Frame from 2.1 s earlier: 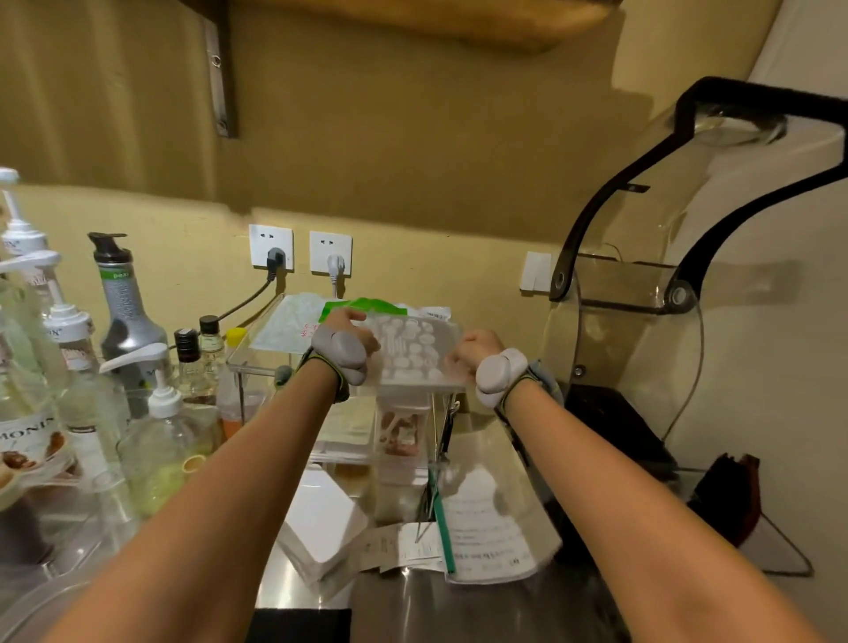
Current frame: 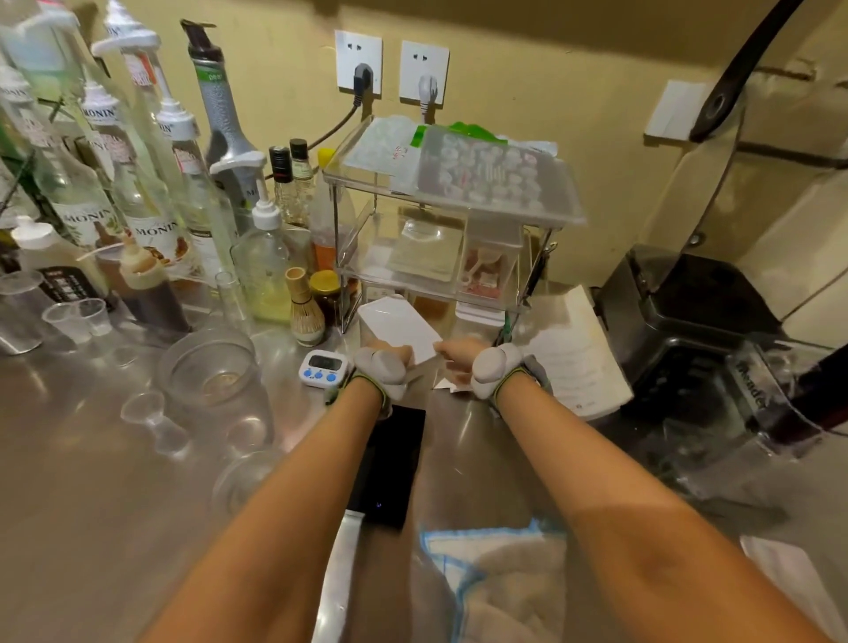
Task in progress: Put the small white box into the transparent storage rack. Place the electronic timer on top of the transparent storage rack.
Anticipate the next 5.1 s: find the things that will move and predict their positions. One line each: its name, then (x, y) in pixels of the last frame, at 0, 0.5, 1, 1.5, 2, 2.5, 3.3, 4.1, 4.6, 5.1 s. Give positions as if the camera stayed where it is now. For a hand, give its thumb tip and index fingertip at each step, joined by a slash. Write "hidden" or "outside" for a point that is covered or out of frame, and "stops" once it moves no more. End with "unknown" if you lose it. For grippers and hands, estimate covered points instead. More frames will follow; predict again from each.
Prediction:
small clear box with white lid: (399, 337) (394, 335) (395, 329) (411, 337) (409, 308) (385, 280) (392, 247) (410, 235) (411, 237) (406, 229)
right hand: (436, 346)/(442, 354) (427, 340)/(435, 345) (427, 341)/(425, 352) (450, 348)/(450, 355) (435, 320)/(442, 327) (419, 277)/(424, 292) (435, 253)/(435, 262) (447, 231)/(447, 246) (453, 240)/(449, 257) (378, 341)/(377, 341)

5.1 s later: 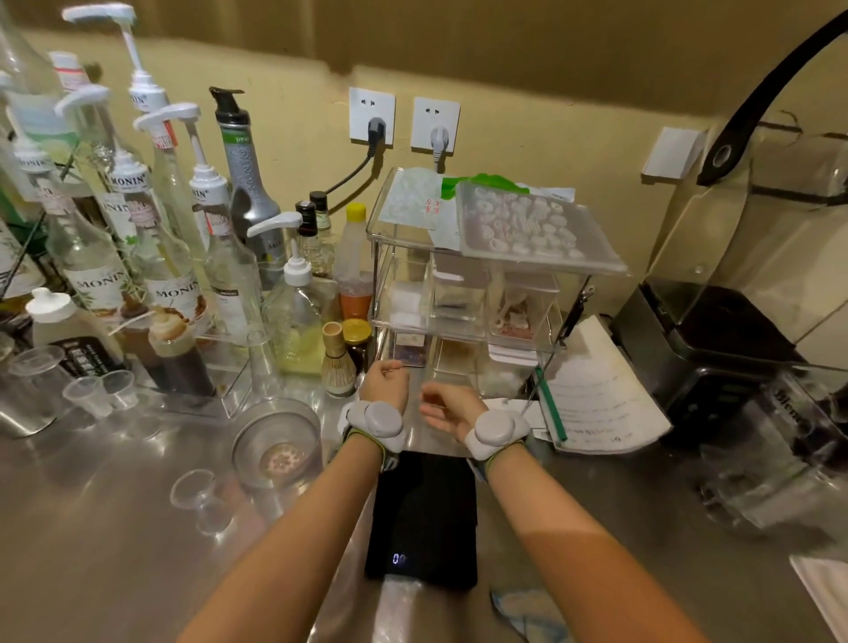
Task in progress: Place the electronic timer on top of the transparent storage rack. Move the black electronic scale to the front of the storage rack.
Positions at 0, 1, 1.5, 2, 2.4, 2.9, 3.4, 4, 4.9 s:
white digital timer with blue buttons: (379, 425) (385, 420) (403, 380) (407, 306) (420, 224) stops
left hand: (403, 376)/(404, 367) (370, 430)/(365, 412) (381, 385)/(379, 371) (378, 303)/(383, 290) (397, 228)/(390, 212) (387, 216)/(407, 222) (392, 214)/(405, 224) (417, 259)/(439, 255) (395, 466)/(385, 439)
right hand: (423, 392)/(425, 393) (405, 416)/(395, 409) (426, 376)/(418, 360) (434, 300)/(430, 290) (454, 231)/(442, 214) (445, 216)/(444, 215) (437, 209)/(434, 211) (458, 230)/(447, 220) (471, 449)/(463, 446)

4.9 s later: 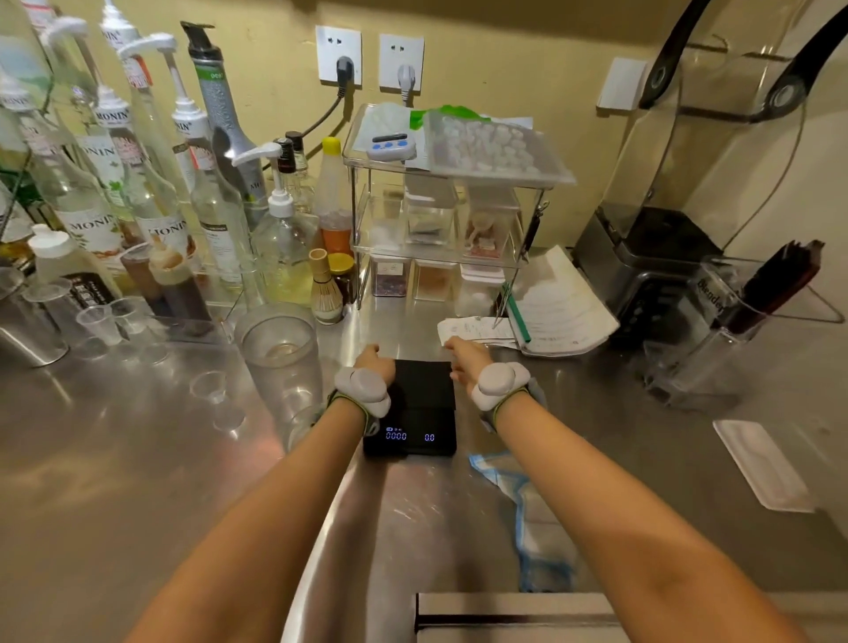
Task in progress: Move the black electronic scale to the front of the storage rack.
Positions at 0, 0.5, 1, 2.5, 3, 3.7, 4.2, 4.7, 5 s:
black electronic scale: (415, 407) (414, 406) (414, 390) (401, 328) (401, 324) (401, 323) (401, 324) (401, 323) (403, 330)
left hand: (383, 365)/(372, 348) (377, 374)/(380, 374) (377, 368)/(384, 360) (372, 319)/(370, 307) (402, 338)/(364, 334) (395, 337)/(365, 332) (391, 336)/(362, 330) (390, 326)/(359, 331) (389, 309)/(355, 311)
right hand: (447, 346)/(440, 345) (444, 389)/(446, 392) (461, 383)/(452, 378) (433, 324)/(427, 319) (427, 347)/(438, 350) (428, 349)/(441, 339) (428, 347)/(437, 347) (428, 342)/(440, 343) (429, 338)/(433, 334)

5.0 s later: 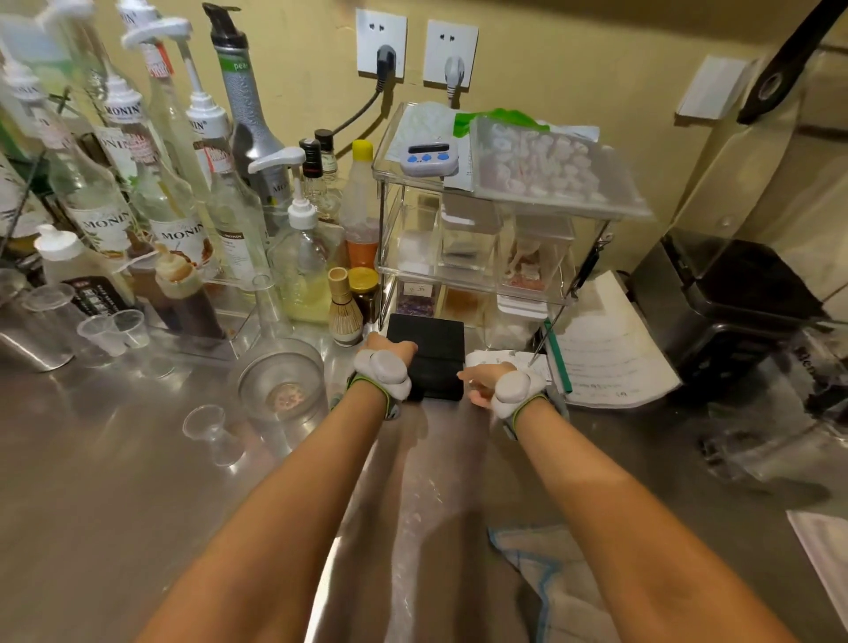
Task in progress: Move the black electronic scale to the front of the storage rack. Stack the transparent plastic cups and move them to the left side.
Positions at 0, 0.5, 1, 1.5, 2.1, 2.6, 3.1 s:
clear cup-shaped shaker lid: (324, 502) (324, 502) (324, 502) (326, 510) (377, 481) (407, 384) (346, 311)
left hand: (412, 342)/(374, 339) (398, 339)/(408, 327) (364, 422)/(373, 425) (293, 486)/(300, 496) (340, 474)/(337, 450) (376, 370)/(388, 360) (310, 289)/(324, 272)
right hand: (454, 377)/(459, 371) (406, 387)/(404, 398) (365, 469)/(362, 482) (353, 497)/(360, 502) (400, 460)/(405, 466) (440, 365)/(445, 375) (383, 302)/(383, 307)

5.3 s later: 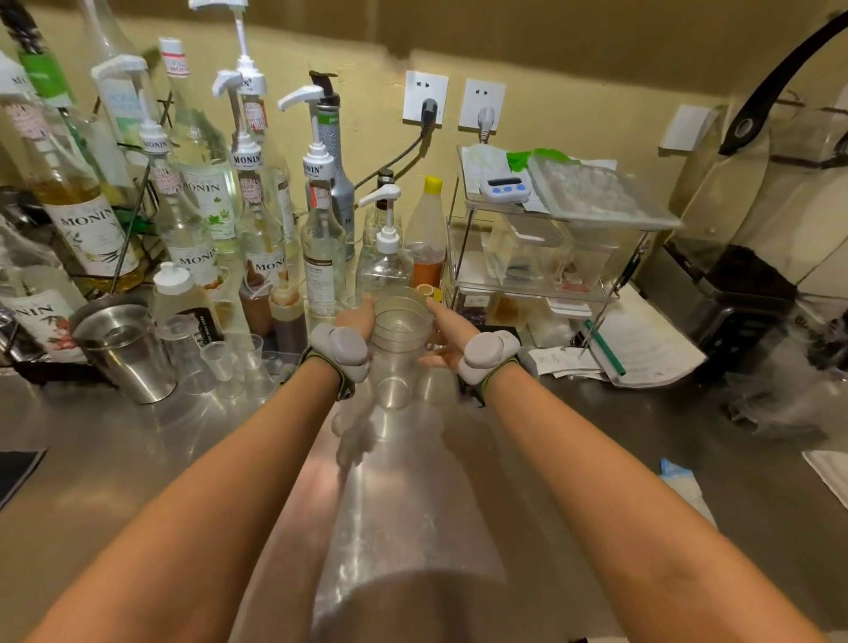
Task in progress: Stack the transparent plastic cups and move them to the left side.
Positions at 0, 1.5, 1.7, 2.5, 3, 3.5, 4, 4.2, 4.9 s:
clear cup-shaped shaker lid: (400, 326) (394, 300) stops
tall clear plastic shaker cup: (396, 353) (392, 323) stops
small clear plastic jigger: hidden (350, 438) (348, 434) (337, 360) (317, 328) (315, 330) (320, 336) stops
left hand: (365, 293)/(368, 319) (333, 426)/(334, 427) (334, 438)/(331, 447) (339, 357)/(336, 349) (320, 314)/(321, 319) (310, 324)/(317, 339) (311, 341)/(311, 345) (309, 339)/(308, 347) (321, 358)/(323, 361)
right hand: (412, 296)/(410, 316) (375, 450)/(370, 455) (357, 454)/(353, 459) (332, 359)/(334, 353) (319, 306)/(312, 312) (316, 324)/(307, 334) (328, 338)/(324, 339) (329, 340)/(324, 343) (343, 362)/(339, 360)

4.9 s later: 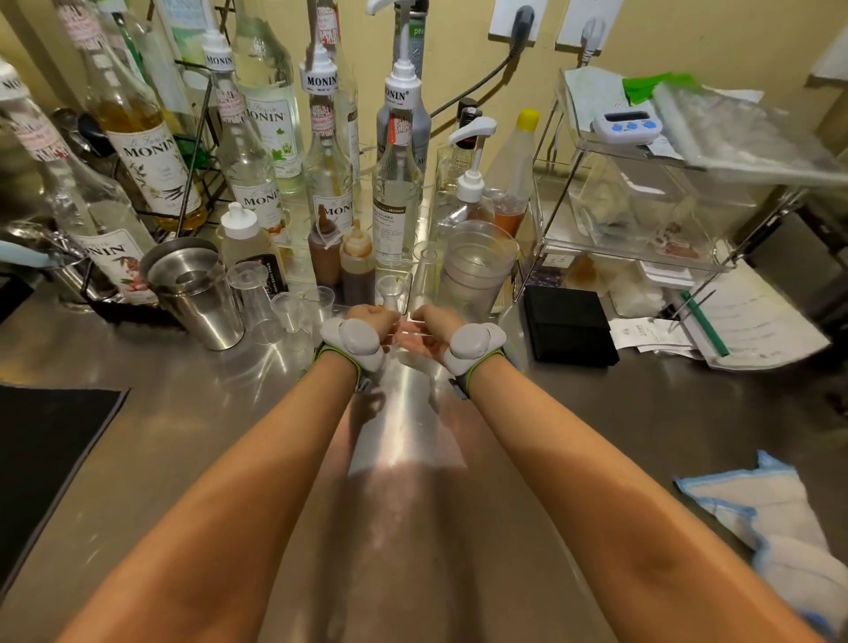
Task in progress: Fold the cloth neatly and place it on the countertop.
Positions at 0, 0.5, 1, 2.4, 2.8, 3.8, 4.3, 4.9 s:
white cloth with blue trim: (775, 530) (775, 530) (775, 530) (709, 424) (639, 417) (503, 469) (599, 452) (701, 407)
left hand: (394, 317)/(398, 321) (493, 382)/(499, 384) (673, 471)/(690, 478) (713, 443)/(713, 399) (635, 440)/(635, 391) (525, 498)/(509, 440) (628, 487)/(616, 437) (734, 435)/(719, 392)
right hand: (418, 323)/(416, 322) (498, 381)/(495, 386) (723, 457)/(706, 461) (739, 429)/(719, 398) (662, 421)/(641, 389) (557, 470)/(550, 458) (635, 457)/(631, 435) (732, 412)/(725, 393)

